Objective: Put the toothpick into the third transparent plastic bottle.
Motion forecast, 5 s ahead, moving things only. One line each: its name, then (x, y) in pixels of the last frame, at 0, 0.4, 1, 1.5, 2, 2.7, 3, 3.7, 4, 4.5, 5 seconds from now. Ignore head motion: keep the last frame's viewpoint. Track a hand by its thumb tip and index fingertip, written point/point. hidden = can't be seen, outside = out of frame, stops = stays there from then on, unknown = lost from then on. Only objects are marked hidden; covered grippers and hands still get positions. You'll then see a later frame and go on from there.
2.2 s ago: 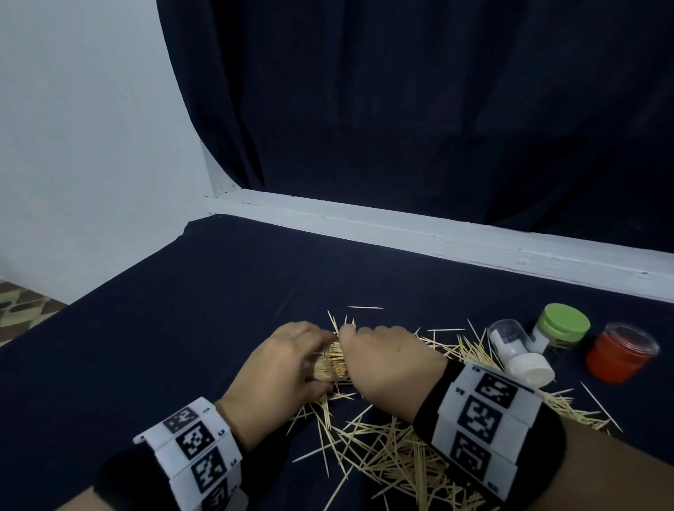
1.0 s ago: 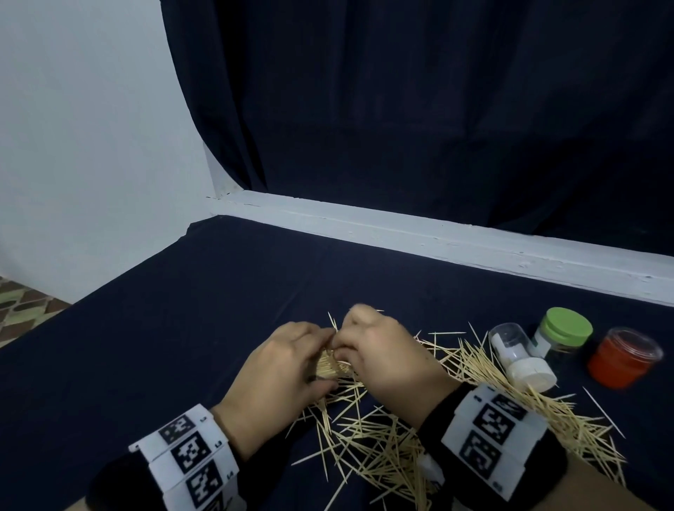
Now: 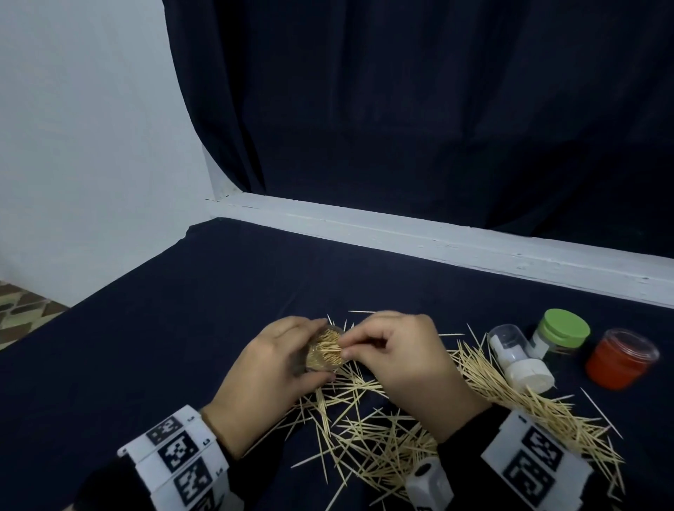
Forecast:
clear plastic toothpick bottle: (320, 351) (317, 349) (271, 329) (286, 331) (289, 333) (299, 339) (299, 340) (305, 344) (311, 352) (308, 349) (312, 357)
bunch of toothpicks: hidden hidden hidden (330, 387) (319, 393) (323, 386) (324, 380) (330, 331) (326, 347) (321, 343) (319, 352)
left hand: (338, 383)/(332, 323) (333, 375)/(331, 324) (288, 354)/(277, 306) (298, 356)/(287, 309) (297, 356)/(287, 309) (306, 362)/(298, 311) (309, 362)/(302, 313) (313, 363)/(309, 315) (317, 371)/(319, 321) (316, 363)/(312, 311) (325, 378)/(323, 325)
right hand: (339, 349)/(334, 344) (321, 338)/(336, 335) (329, 404)/(370, 341) (348, 367)/(332, 343) (300, 435)/(327, 372) (335, 390)/(340, 375) (350, 388)/(342, 381) (354, 338)/(361, 344) (345, 340)/(338, 334) (345, 336)/(334, 336) (332, 349)/(328, 333)

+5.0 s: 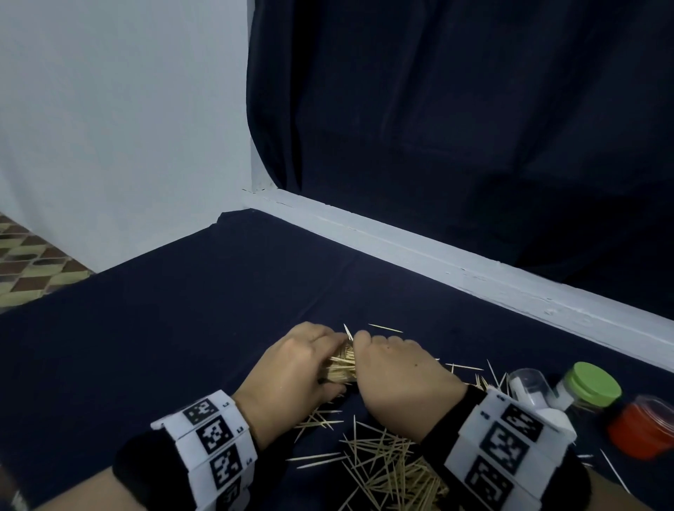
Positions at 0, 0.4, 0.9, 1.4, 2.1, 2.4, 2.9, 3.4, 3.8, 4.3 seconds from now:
clear plastic toothpick bottle: (335, 365) (333, 356) (338, 363) (340, 362) (346, 361) (345, 357) (342, 356) (346, 365) (346, 358) (334, 342)
bunch of toothpicks: (345, 361) (361, 350) (362, 356) (355, 358) (357, 357) (357, 354) (354, 353) hidden hidden hidden
left hand: (345, 388)/(351, 335) (347, 377)/(345, 322) (348, 387)/(351, 332) (351, 385)/(356, 329) (357, 394)/(356, 338) (356, 392)/(351, 331) (358, 384)/(356, 329) (364, 392)/(362, 338) (360, 380)/(360, 331) (340, 369)/(340, 321)
right hand: (360, 361)/(356, 344) (360, 357)/(355, 334) (370, 359)/(339, 340) (362, 350)/(349, 344) (359, 348)/(352, 347) (364, 341)/(362, 331) (350, 385)/(354, 365) (343, 359)/(352, 355) (342, 353)/(366, 348) (413, 305)/(417, 310)

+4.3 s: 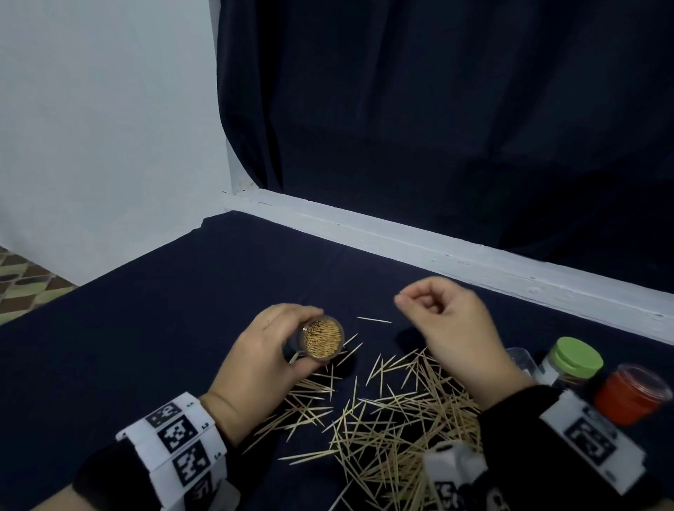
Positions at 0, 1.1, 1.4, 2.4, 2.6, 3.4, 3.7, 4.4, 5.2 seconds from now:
clear plastic toothpick bottle: (318, 338) (369, 355) (435, 368) (455, 390) (455, 390) (451, 398) (453, 402) (451, 399) (453, 408)
bunch of toothpicks: hidden hidden hidden outside outside (483, 472) (520, 433) (490, 408) (489, 402)
left hand: (326, 364)/(322, 316) (375, 400)/(382, 339) (443, 416)/(450, 352) (461, 434)/(477, 377) (464, 434)/(475, 376) (455, 442)/(472, 386) (456, 441)/(476, 391) (453, 437)/(470, 387) (451, 445)/(468, 390)
right hand: (394, 295)/(398, 299) (566, 431)/(560, 414) outside outside outside/(494, 491) (521, 496)/(510, 487) (529, 452)/(541, 452) (523, 431)/(519, 424) (491, 398)/(484, 394)

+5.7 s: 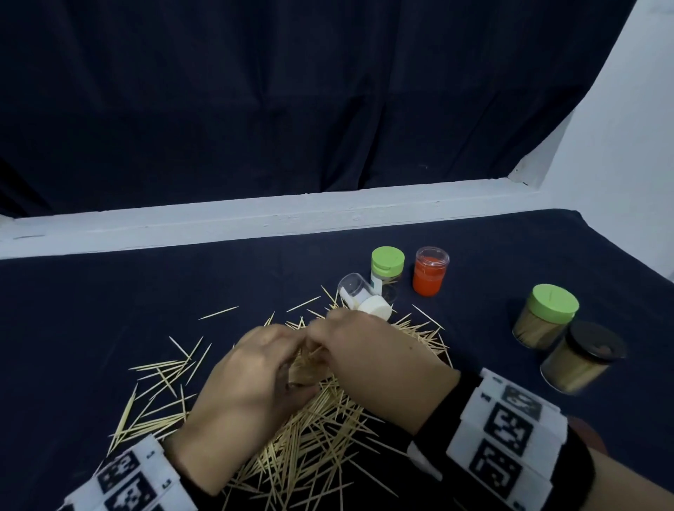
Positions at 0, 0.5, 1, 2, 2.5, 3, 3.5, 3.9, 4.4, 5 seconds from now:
clear plastic toothpick bottle: (304, 365) (303, 357) (302, 352) (298, 349) (294, 340) (293, 339) (256, 330) (251, 331) (248, 329) (266, 342)
bunch of toothpicks: hidden hidden hidden hidden hidden (298, 437) (271, 460) (264, 444) (305, 339) (280, 340)
left hand: (318, 396)/(316, 340) (318, 388)/(311, 333) (325, 382)/(313, 323) (320, 377)/(310, 315) (307, 360)/(298, 309) (306, 362)/(294, 311) (272, 355)/(254, 305) (268, 356)/(249, 309) (266, 353)/(249, 304) (262, 367)/(276, 312)
right hand: (318, 347)/(300, 345) (318, 327)/(305, 319) (349, 287)/(315, 274) (303, 335)/(298, 330) (307, 327)/(316, 310) (345, 330)/(347, 328) (297, 455)/(275, 447) (296, 422)/(304, 433) (307, 341)/(327, 349) (310, 329)/(295, 324)

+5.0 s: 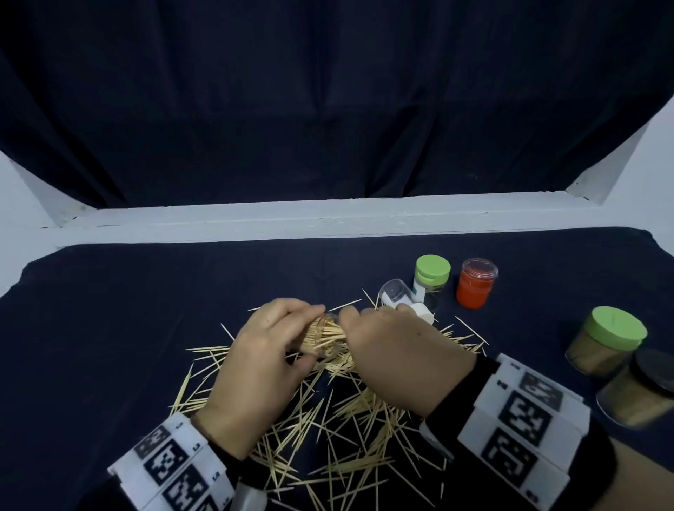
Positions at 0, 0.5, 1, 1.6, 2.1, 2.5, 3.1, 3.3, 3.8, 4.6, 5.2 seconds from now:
clear plastic toothpick bottle: (313, 336) (314, 335) (314, 331) (314, 335) (319, 342) (319, 339) (320, 335) (318, 334) (322, 334) (342, 344) (343, 341)
bunch of toothpicks: (332, 334) (332, 331) (337, 320) (343, 316) (348, 315) (343, 321) (341, 320) (344, 322) (339, 319) (363, 338) (363, 331)
left hand: (308, 359)/(324, 308) (319, 357)/(324, 306) (320, 357)/(316, 304) (331, 357)/(322, 305) (342, 361)/(333, 312) (343, 359)/(332, 310) (339, 361)/(330, 310) (337, 361)/(329, 311) (343, 358)/(332, 310) (364, 367)/(351, 318) (359, 365)/(347, 315)
right hand: (358, 328)/(342, 322) (342, 322)/(338, 324) (340, 305)/(336, 293) (337, 311)/(335, 299) (349, 312)/(334, 294) (343, 304)/(335, 296) (348, 327)/(343, 321) (339, 338)/(337, 327) (341, 330)/(358, 316) (355, 324)/(348, 317) (354, 322)/(362, 318)

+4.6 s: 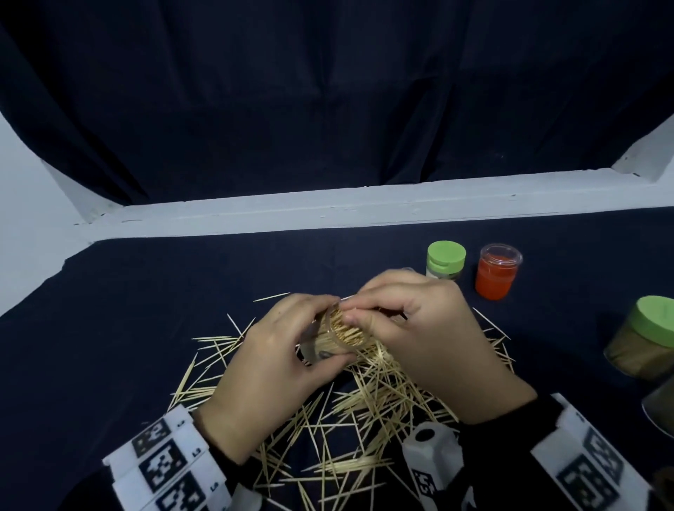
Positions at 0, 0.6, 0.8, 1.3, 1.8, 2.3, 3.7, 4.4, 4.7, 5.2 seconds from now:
clear plastic toothpick bottle: (333, 335) (335, 332) (328, 336) (326, 333) (329, 326) (328, 327) (347, 336) (513, 362) (546, 366) (546, 348)
brown round lid: (666, 484) hidden hidden hidden hidden hidden hidden outside outside outside
bunch of toothpicks: (347, 328) (344, 320) (334, 326) (333, 322) hidden hidden hidden hidden hidden hidden
left hand: (355, 361)/(345, 308) (351, 358)/(341, 304) (353, 359)/(344, 308) (351, 356)/(340, 301) (342, 348)/(332, 298) (340, 347)/(332, 299) (368, 373)/(360, 306) (525, 400)/(534, 347) (560, 399)/(565, 338) (592, 406)/(584, 319)
right hand: (344, 313)/(338, 306) (344, 311)/(352, 306) (338, 330)/(333, 324) (335, 324)/(329, 322) (338, 304)/(337, 302) (323, 319)/(342, 280) (500, 221)/(483, 221) outside outside/(642, 449) (622, 412)/(637, 312)

